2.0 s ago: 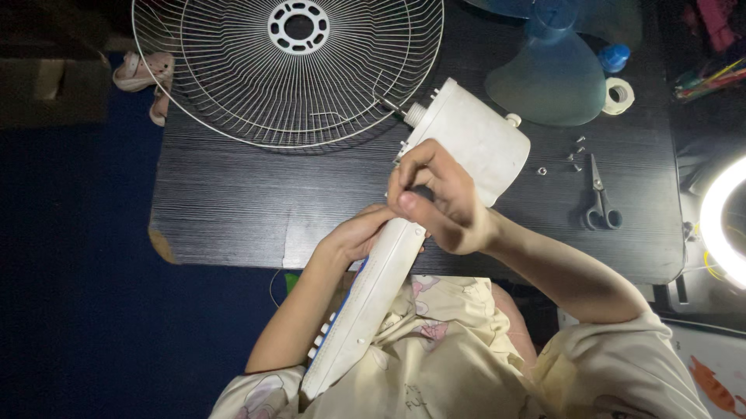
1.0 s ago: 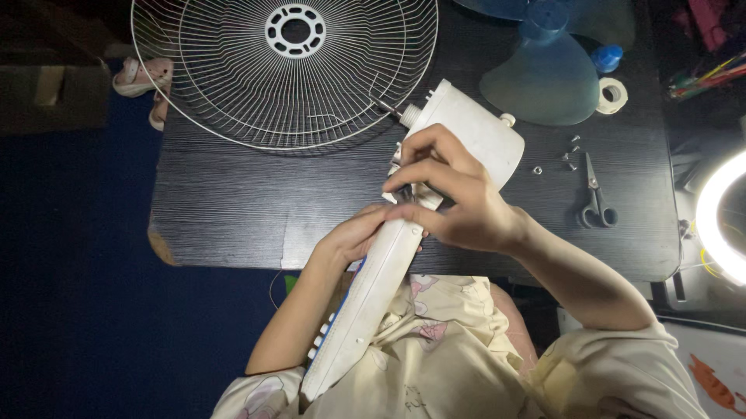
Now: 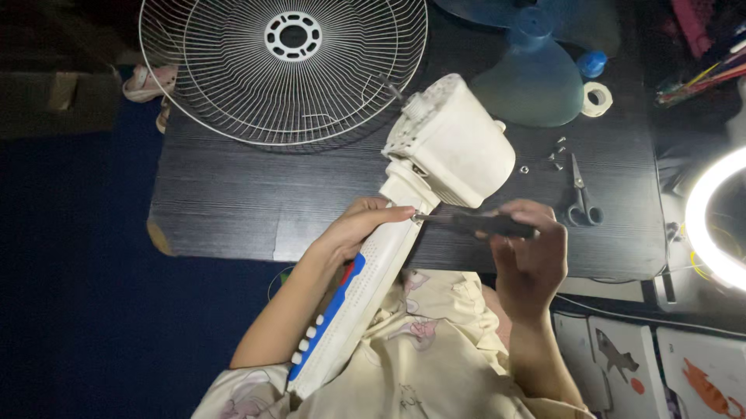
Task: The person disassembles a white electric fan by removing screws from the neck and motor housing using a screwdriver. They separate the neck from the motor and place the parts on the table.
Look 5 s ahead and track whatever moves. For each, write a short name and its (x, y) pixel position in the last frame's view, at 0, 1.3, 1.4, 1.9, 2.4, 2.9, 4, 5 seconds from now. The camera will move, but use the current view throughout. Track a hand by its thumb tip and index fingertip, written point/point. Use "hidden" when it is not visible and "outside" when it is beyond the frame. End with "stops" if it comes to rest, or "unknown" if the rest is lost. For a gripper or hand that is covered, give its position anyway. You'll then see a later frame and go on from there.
white fan neck with blue control panel: (354, 296) (346, 339) (347, 339) (349, 333) (353, 329) (355, 321) (354, 320) (356, 333)
white fan motor housing: (452, 140) (455, 155) (454, 156) (454, 153) (453, 152) (452, 151) (455, 154) (454, 160)
black-handled screwdriver: (480, 223) (456, 268) (453, 267) (453, 266) (454, 264) (452, 265) (449, 270) (447, 270)
left hand: (409, 212)/(407, 223) (404, 243)/(391, 232) (403, 244)/(392, 231) (405, 244)/(392, 229) (405, 243)/(394, 229) (407, 243)/(396, 229) (408, 246)/(398, 230) (407, 254)/(380, 225)
right hand: (495, 237)/(514, 217) (456, 279)/(466, 262) (461, 272)/(468, 271) (446, 271)/(448, 259) (446, 271)/(449, 258) (445, 271)/(446, 259) (437, 283)/(446, 260) (441, 277)/(446, 263)

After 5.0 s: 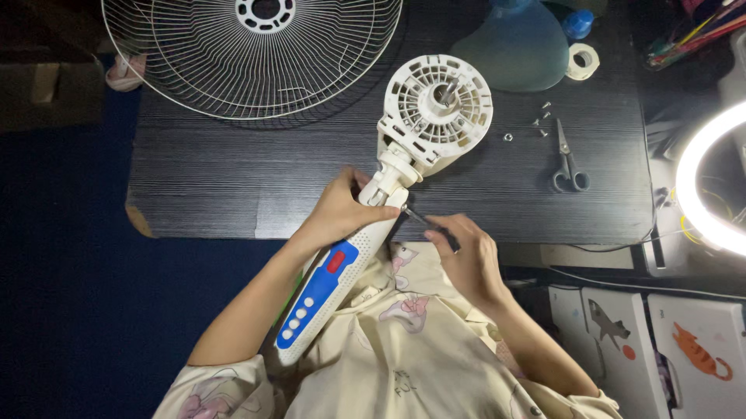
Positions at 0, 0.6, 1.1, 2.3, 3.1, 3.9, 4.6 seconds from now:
white fan neck with blue control panel: (336, 272) (330, 275) (330, 275) (330, 275) (330, 275) (339, 273) (331, 255)
black-handled screwdriver: (436, 228) (444, 243) (439, 250) (438, 247) (444, 241) (460, 237) (491, 218)
left hand: (395, 213)/(368, 187) (424, 248)/(440, 214) (416, 280)/(414, 257) (421, 232)/(433, 228) (398, 237)/(387, 223) (391, 224)/(383, 182) (385, 200)/(376, 155)
right hand: (431, 235)/(435, 221) (431, 255)/(445, 235) (458, 266)/(445, 251) (451, 271)/(453, 242) (457, 258)/(459, 246) (467, 252)/(471, 237) (501, 231)/(509, 219)

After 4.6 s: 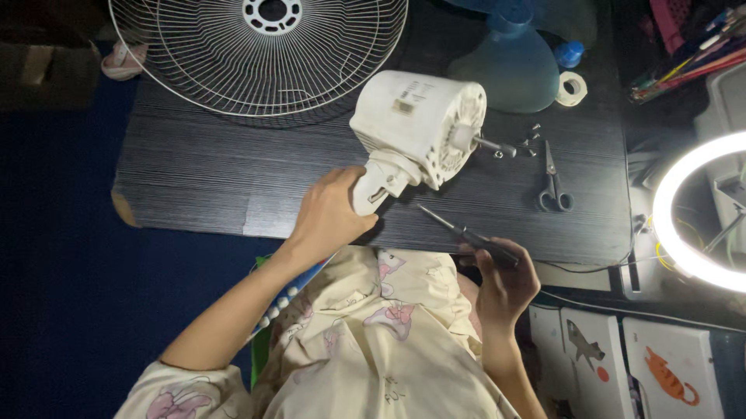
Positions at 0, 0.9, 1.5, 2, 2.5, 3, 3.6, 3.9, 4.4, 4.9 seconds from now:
white fan neck with blue control panel: (315, 265) (315, 200) (308, 189) (301, 201) (305, 207) (301, 237) (317, 248) (335, 237) (333, 199) (328, 211)
white fan motor housing: (417, 126) (430, 111) (423, 109) (419, 114) (415, 118) (417, 136) (419, 136) (419, 135) (414, 130) (414, 130)
black-handled screwdriver: (472, 237) (414, 152) (393, 147) (380, 161) (459, 135) (391, 274) (387, 289) (532, 220) (513, 140) hidden
large silver bolt: hidden hidden hidden hidden hidden (378, 280) (457, 240) (513, 213) (516, 174) (519, 139)
left hand: (371, 213)/(365, 169) (379, 204)/(376, 181) (379, 216)/(383, 203) (379, 215)/(385, 204) (381, 208)/(379, 197) (382, 200)/(377, 182) (382, 207)/(371, 193) (384, 208)/(375, 184) (381, 208)/(361, 160) (381, 206)/(361, 161)
right hand: (481, 251)/(489, 240) (409, 161)/(414, 144) (383, 165)/(390, 144) (365, 172)/(376, 153) (432, 134)/(442, 128) (391, 278)/(395, 270) (388, 294)/(387, 281) (515, 212)/(516, 210) (503, 145)/(520, 140) (444, 186)/(471, 153)

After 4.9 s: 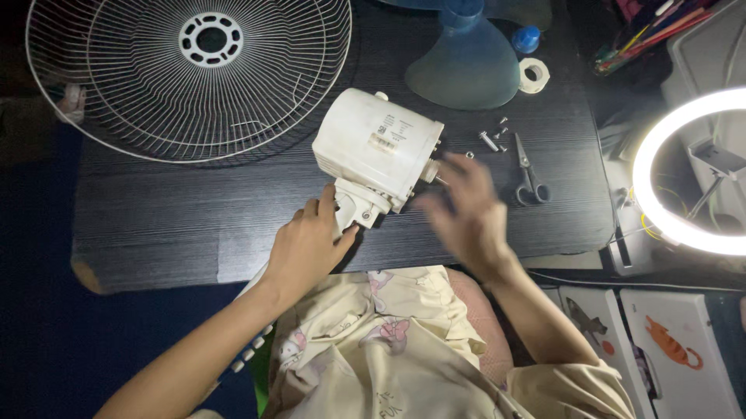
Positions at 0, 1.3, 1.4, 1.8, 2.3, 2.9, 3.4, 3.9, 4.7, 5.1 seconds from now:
white fan neck with blue control panel: (263, 285) (289, 286) (294, 287) (338, 256) (355, 234) (362, 252) (363, 255) (349, 244) (371, 248) (368, 283)
white fan motor housing: (377, 147) (387, 77) (384, 70) (380, 70) (373, 100) stops
black-handled screwdriver: hidden (416, 111) (418, 105) (418, 104) (397, 248) (433, 254) (435, 183) (425, 220) (425, 244) (425, 258)
left hand: (354, 231)/(326, 186) (336, 228)/(292, 167) (339, 221)/(297, 162) (361, 197)/(348, 160) (313, 173)/(343, 132) (371, 223)/(354, 173) (375, 231)/(374, 194) (374, 234)/(334, 172) (376, 296)/(344, 229) (384, 327)/(341, 269)
right hand: (416, 203)/(440, 164) (388, 118)/(434, 56) (386, 114)/(431, 51) (379, 117)/(425, 56) (370, 260)/(378, 227) (416, 249)/(421, 241) (417, 181)/(427, 163) (404, 213)/(406, 196) (409, 246)/(400, 217) (393, 254)/(416, 221)

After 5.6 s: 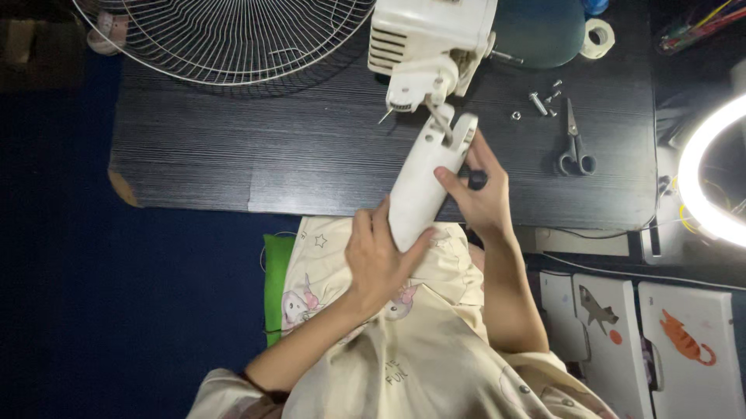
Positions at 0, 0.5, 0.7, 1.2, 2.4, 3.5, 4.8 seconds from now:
white fan neck with blue control panel: (417, 200) (424, 216) (427, 214) (434, 211) (429, 214) (419, 209) (417, 211)
black-handled screwdriver: (476, 180) (482, 175) (486, 176) (521, 185) (533, 162) (511, 183) (464, 191)
left hand: (430, 233)/(387, 196) (439, 207)/(402, 164) (447, 172)/(443, 129) (460, 176)/(471, 136) (458, 174)/(462, 137) (427, 107)/(458, 119) (426, 107)/(456, 121)
right hand: (439, 171)/(467, 122) (441, 172)/(471, 119) (451, 173)/(474, 120) (626, 207)/(571, 215) (548, 184)/(534, 151) (528, 196)/(560, 191) (472, 208)/(474, 198)

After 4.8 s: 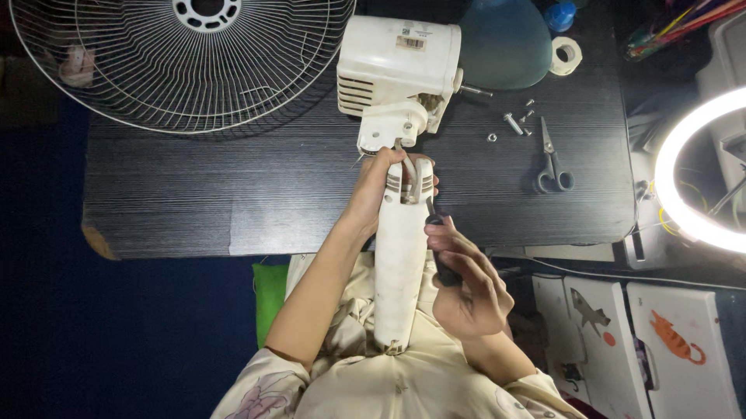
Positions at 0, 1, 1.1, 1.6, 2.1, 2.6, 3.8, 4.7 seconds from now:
black-handled screwdriver: (441, 242) (456, 229) (452, 236) (461, 231) (449, 240) (460, 237) stops
right hand: (450, 258)/(451, 250) (454, 247)/(460, 244) (432, 261)/(452, 254) (466, 249)/(480, 247) (437, 265)/(437, 257) (450, 263)/(463, 254) (479, 259)/(494, 259) (484, 253)/(484, 259)

